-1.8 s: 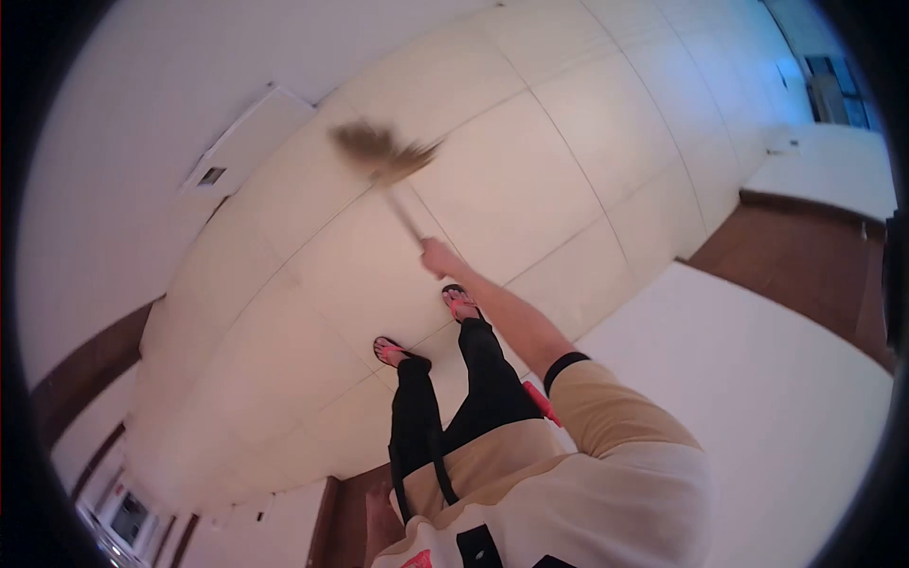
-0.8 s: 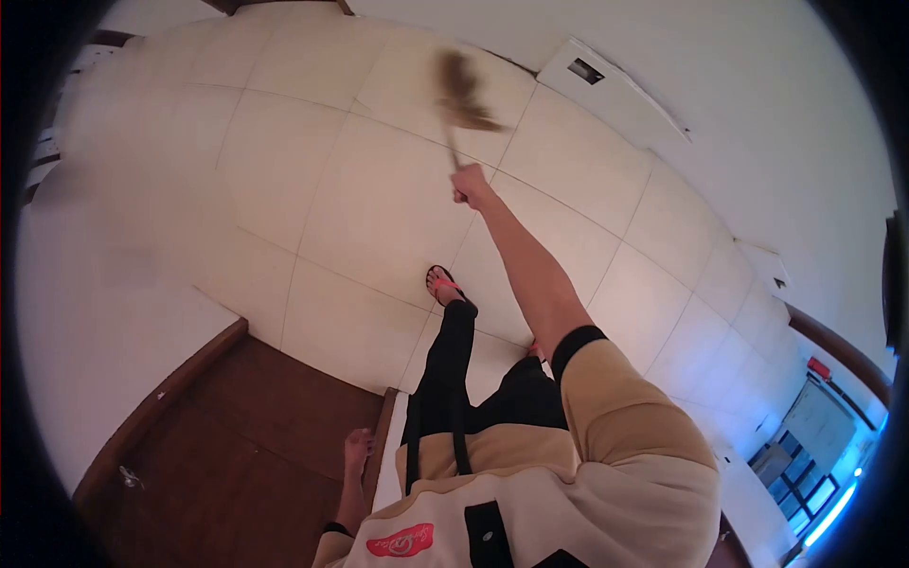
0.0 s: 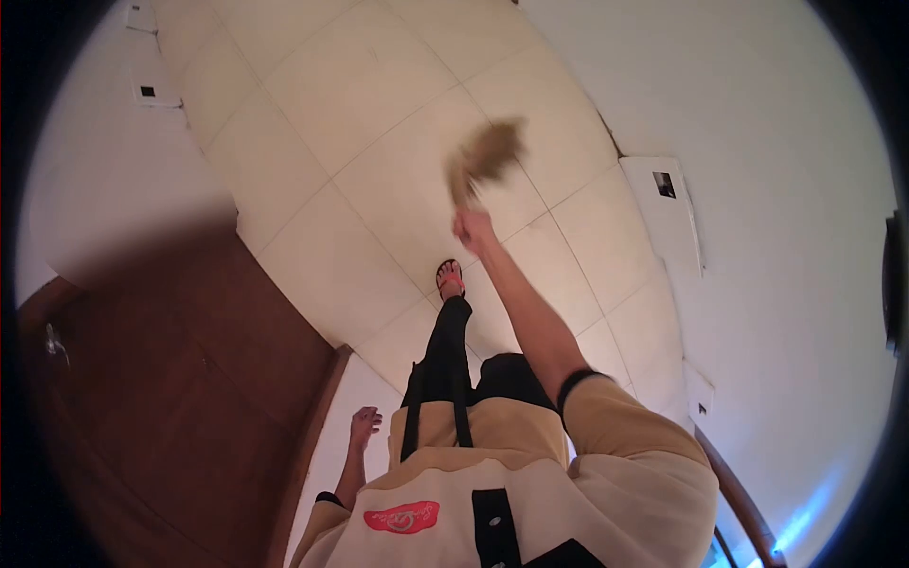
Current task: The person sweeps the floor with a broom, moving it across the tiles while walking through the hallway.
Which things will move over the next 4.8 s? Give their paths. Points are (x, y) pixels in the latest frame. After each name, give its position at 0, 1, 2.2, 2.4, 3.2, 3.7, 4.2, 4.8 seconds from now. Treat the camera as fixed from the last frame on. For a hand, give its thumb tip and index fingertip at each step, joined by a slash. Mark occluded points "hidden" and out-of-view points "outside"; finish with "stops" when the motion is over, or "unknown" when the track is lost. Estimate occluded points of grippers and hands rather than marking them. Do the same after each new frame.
straw broom with wooden handle: (466, 170) (485, 9) outside outside (303, 32) outside (264, 174) (188, 48)
left hand: (374, 407)/(377, 409) (400, 368)/(406, 370) (495, 335)/(501, 334) (506, 324)/(512, 321) (561, 267)/(568, 265) (523, 211)/(534, 212) (478, 183)/(490, 182) (448, 235)/(461, 231)
right hand: (461, 218)/(466, 220) (511, 46)/(513, 49) outside outside/(483, 1) outside outside (313, 51)/(306, 66) (223, 28)/(226, 25)

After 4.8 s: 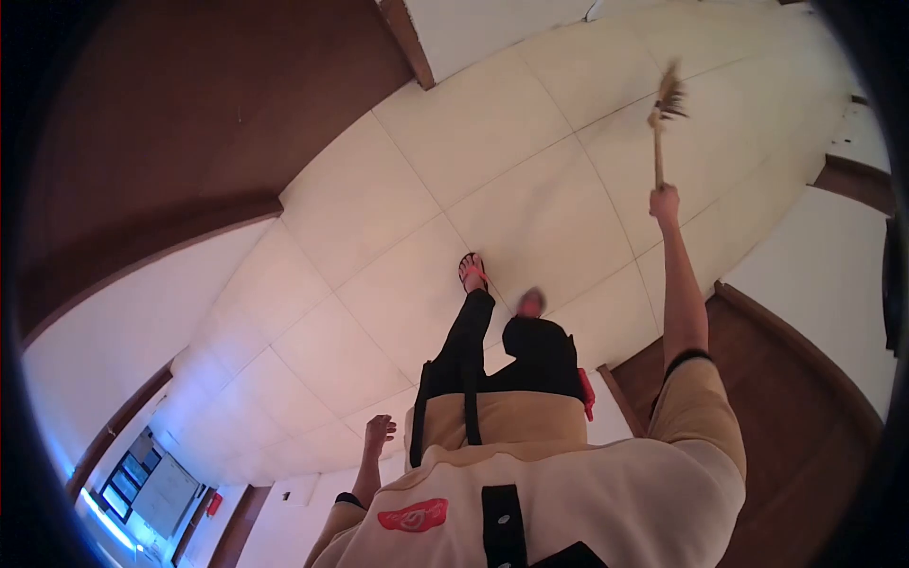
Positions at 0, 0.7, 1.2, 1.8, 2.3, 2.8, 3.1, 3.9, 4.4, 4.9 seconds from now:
straw broom with wooden handle: (658, 131) (627, 170) (685, 115) (757, 90) (716, 73) (717, 120) (800, 146) (690, 307) (772, 271) (789, 166)
left hand: (388, 418)/(391, 420) (432, 323)/(429, 326) outside unknown
right hand: (651, 191)/(654, 190) (667, 226)/(662, 216) (704, 223)/(701, 208) (735, 120)/(737, 119) (711, 109)/(711, 107) (733, 178)/(729, 176) (771, 187)/(772, 186) (683, 291)/(683, 294) (759, 315)/(754, 316) (774, 186)/(774, 186)

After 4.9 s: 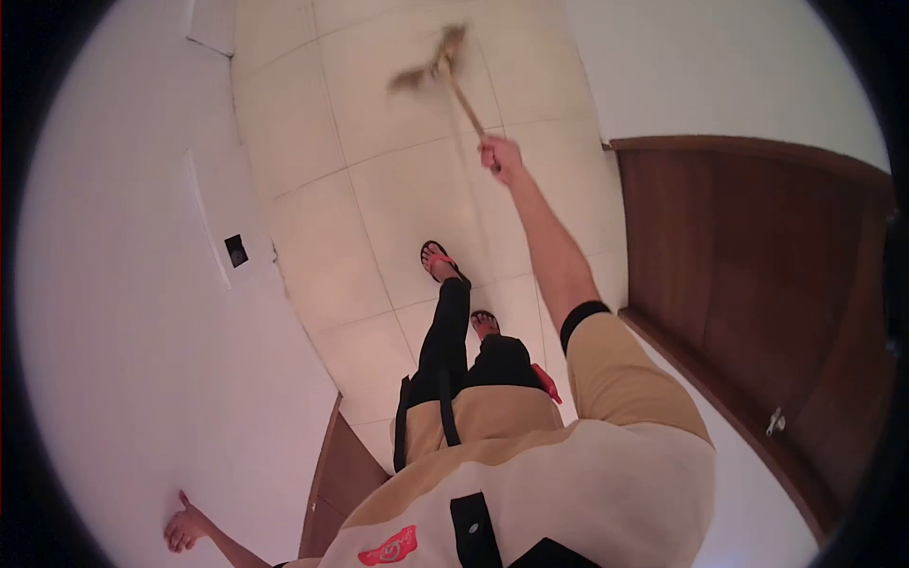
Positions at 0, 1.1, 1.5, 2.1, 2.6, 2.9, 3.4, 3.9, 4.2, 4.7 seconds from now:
straw broom with wooden handle: (453, 82) outside (331, 158) (361, 329) (293, 124) (275, 226) (279, 188) outside (531, 119) (583, 52)
right hand: (482, 143)/(482, 145) (412, 43)/(415, 37) (481, 239)/(477, 218) (405, 294)/(403, 293) (398, 179)/(399, 168) (346, 208)/(345, 208) (385, 203)/(379, 195) (483, 96)/(486, 80) (646, 255)/(643, 235) (555, 56)/(561, 55)

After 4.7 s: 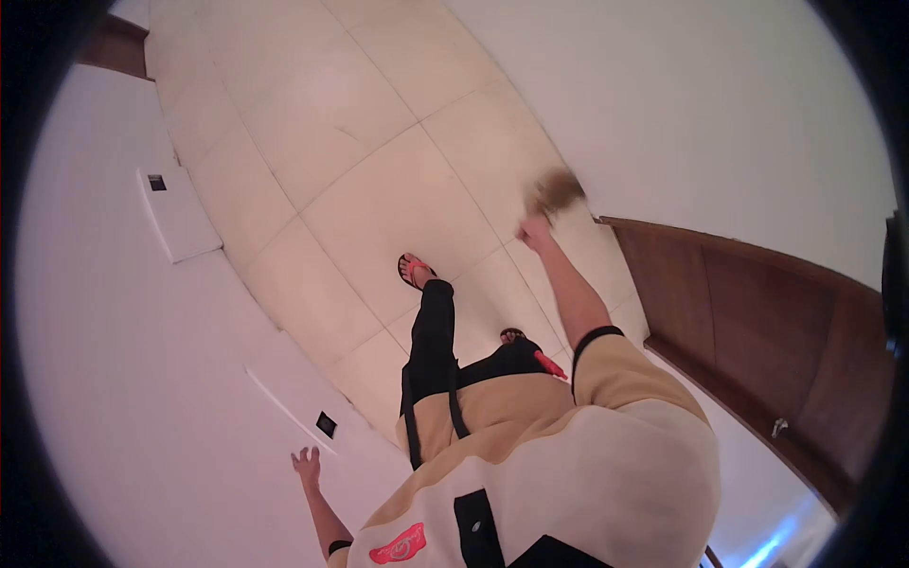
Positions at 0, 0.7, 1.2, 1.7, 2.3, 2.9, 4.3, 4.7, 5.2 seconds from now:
straw broom with wooden handle: (543, 203) (511, 220) (324, 44) (476, 104) outside outside (268, 46) (225, 85) (247, 32)
left hand: (315, 449)/(305, 449) (357, 459)/(363, 467) (342, 438)/(350, 445) (336, 397)/(347, 403) (345, 374)/(359, 382) (342, 354)/(357, 365) (267, 370)/(277, 378) (270, 359)/(280, 366) (309, 360)/(322, 368)
right hand: (518, 221)/(523, 219) (523, 260)/(528, 261) (404, 111)/(402, 104) (484, 116)/(490, 119) outside outside (295, 57)/(293, 57) (299, 101)/(305, 89) (294, 18)/(287, 17)

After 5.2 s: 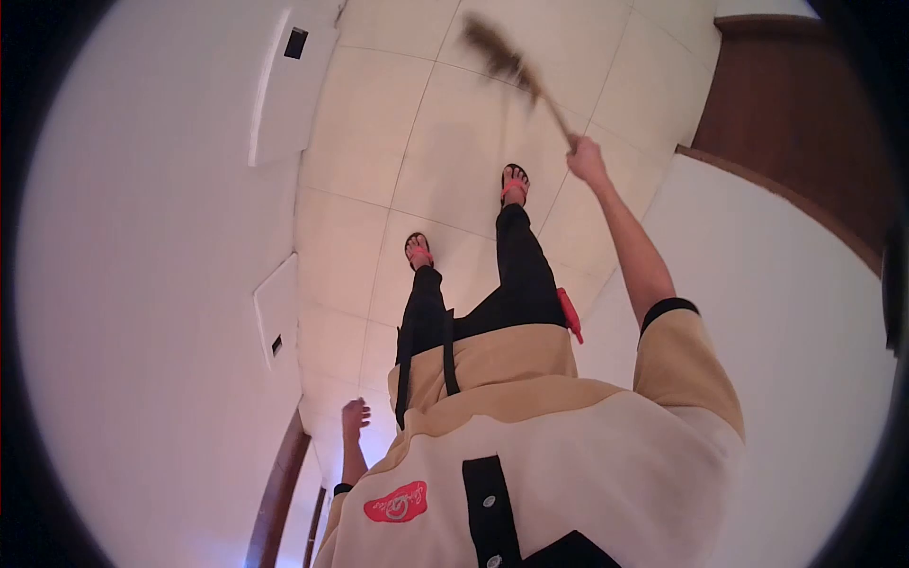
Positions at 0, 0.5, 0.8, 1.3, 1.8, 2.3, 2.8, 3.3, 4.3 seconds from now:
straw broom with wooden handle: (533, 82) (454, 221) (542, 46) (475, 18) (325, 121) (358, 30) outside outside outside
left hand: (361, 399)/(364, 404) (397, 374)/(402, 378) (386, 381)/(393, 385) (399, 375)/(404, 381) (332, 363)/(340, 366) (259, 220)/(260, 219) unknown
right hand: (571, 150)/(569, 133) (532, 254)/(522, 244) (613, 75)/(605, 70) (583, 134)/(583, 136) (391, 127)/(386, 122) (453, 133)/(462, 114) outside outside outside

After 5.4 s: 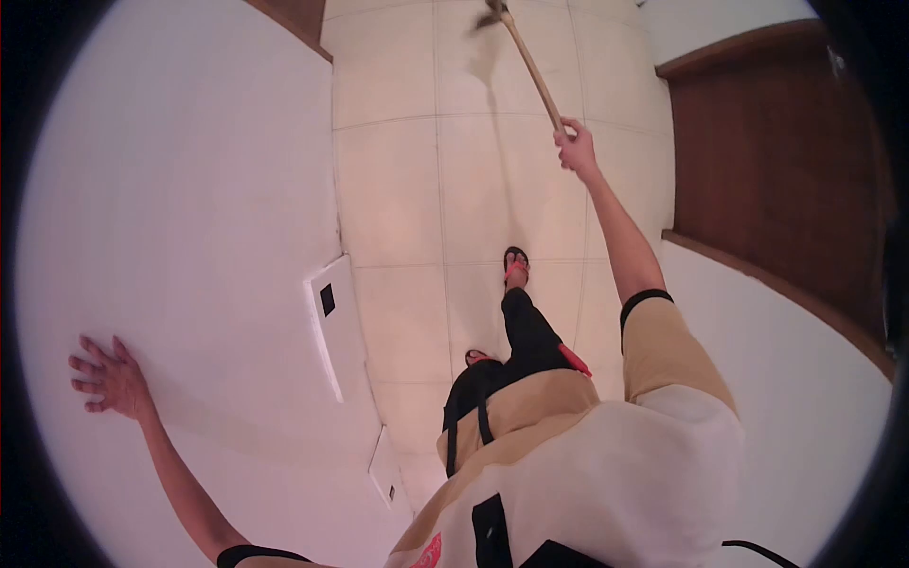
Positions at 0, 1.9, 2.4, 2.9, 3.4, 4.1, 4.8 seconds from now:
straw broom with wooden handle: (518, 43) (613, 108) (685, 130) (669, 40) (698, 94) (687, 43) outside
left hand: (114, 344)/(82, 343) (118, 308)/(81, 314) (157, 252)/(124, 255) (514, 34)/(499, 27) (488, 168)/(481, 186) (495, 118)/(493, 135) (501, 167)/(503, 185)
right hand: (557, 136)/(559, 123) (583, 115)/(589, 122) (700, 232)/(698, 225) (667, 74)/(668, 74) (708, 126)/(707, 127) (722, 96)/(720, 96) (714, 46)/(710, 47)

